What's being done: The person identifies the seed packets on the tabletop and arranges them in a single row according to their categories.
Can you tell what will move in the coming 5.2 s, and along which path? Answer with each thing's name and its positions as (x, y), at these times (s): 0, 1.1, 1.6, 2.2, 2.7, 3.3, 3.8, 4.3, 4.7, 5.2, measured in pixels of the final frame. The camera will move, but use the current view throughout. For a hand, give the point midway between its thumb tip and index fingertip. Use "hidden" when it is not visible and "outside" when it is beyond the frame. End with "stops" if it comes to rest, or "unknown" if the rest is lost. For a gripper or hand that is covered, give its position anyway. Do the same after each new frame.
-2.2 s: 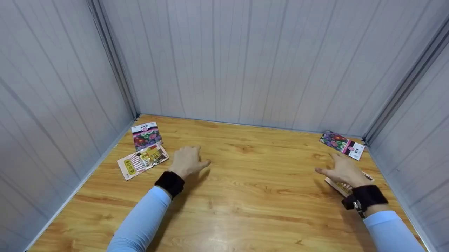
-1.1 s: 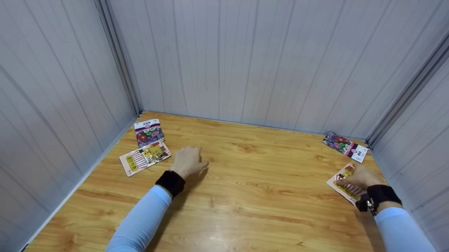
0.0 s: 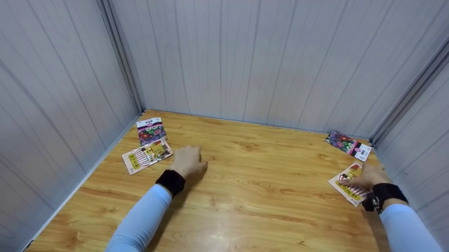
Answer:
pink and yellow seed packet: (354, 184) hidden hidden (340, 177) (327, 171) (309, 170) (293, 161) (282, 158) (272, 156) (262, 152)
left hand: (200, 159) (201, 158) (204, 160) (208, 160) (211, 159) (220, 161) (230, 161) (241, 166) (247, 170) (247, 160)

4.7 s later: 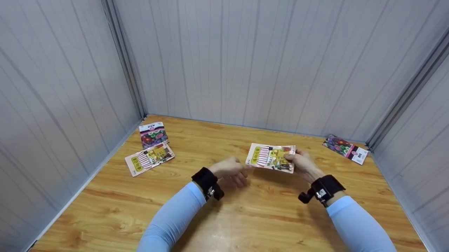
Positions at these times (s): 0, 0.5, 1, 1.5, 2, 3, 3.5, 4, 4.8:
pink and yellow seed packet: (271, 157) (261, 154) (256, 152) (251, 148) (243, 153) (219, 172) (216, 176) stops
left hand: (247, 171) (247, 162) (243, 154) (239, 148) (230, 152) (205, 168) (201, 168) (201, 167) (195, 157)
right hand: (280, 152) (271, 151) (264, 152) (259, 151) (251, 156) (229, 180) (226, 184) (227, 183) (237, 174)

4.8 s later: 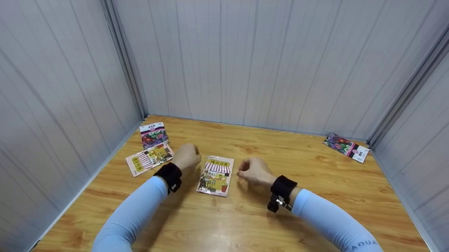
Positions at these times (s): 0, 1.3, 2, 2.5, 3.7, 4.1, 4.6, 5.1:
pink and yellow seed packet: (150, 159) (150, 158) (151, 156) (151, 157) (159, 154) (166, 151) (174, 151) (191, 153)
left hand: (195, 157) (166, 149) (155, 150) (153, 151) (153, 142) (160, 141) (168, 141) (187, 142)
right hand: (237, 173) (244, 169) (244, 169) (245, 168) stops

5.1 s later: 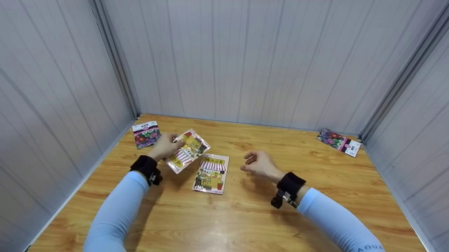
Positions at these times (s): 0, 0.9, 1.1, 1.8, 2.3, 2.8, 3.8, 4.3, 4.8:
pink and yellow seed packet: (186, 151) (208, 161) (212, 162) (223, 168) (227, 167) (237, 152) (245, 144) (244, 145) (246, 152)
left hand: (182, 141) (205, 151) (210, 153) (223, 158) (225, 155) (214, 140) (232, 151) stops
right hand: (241, 163) (238, 158) (236, 158) (232, 164) (235, 161) (247, 153) (246, 148) (245, 151) (253, 151)

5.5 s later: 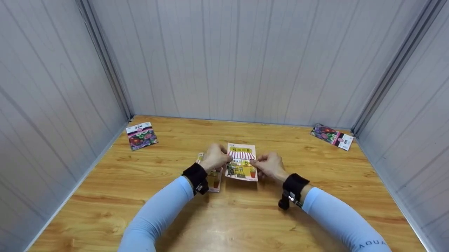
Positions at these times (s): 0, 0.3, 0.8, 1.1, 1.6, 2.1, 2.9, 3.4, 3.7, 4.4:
pink and yellow seed packet: (241, 162) (241, 169) (241, 174) stops
left hand: (227, 157) (226, 164) (226, 168) (226, 166) (225, 168) (222, 164) (208, 152) (198, 148) (187, 142) (161, 140)
right hand: (250, 163) (251, 170) (251, 176) (252, 176) (251, 177) (252, 171) (252, 160) stops

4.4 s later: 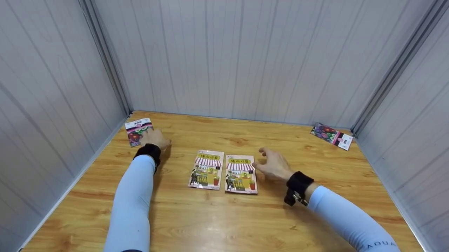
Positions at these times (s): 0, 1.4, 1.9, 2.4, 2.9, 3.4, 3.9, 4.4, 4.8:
purple flower seed packet: (140, 132) hidden hidden hidden (145, 142) (146, 143) (148, 143) (151, 133) (157, 128)

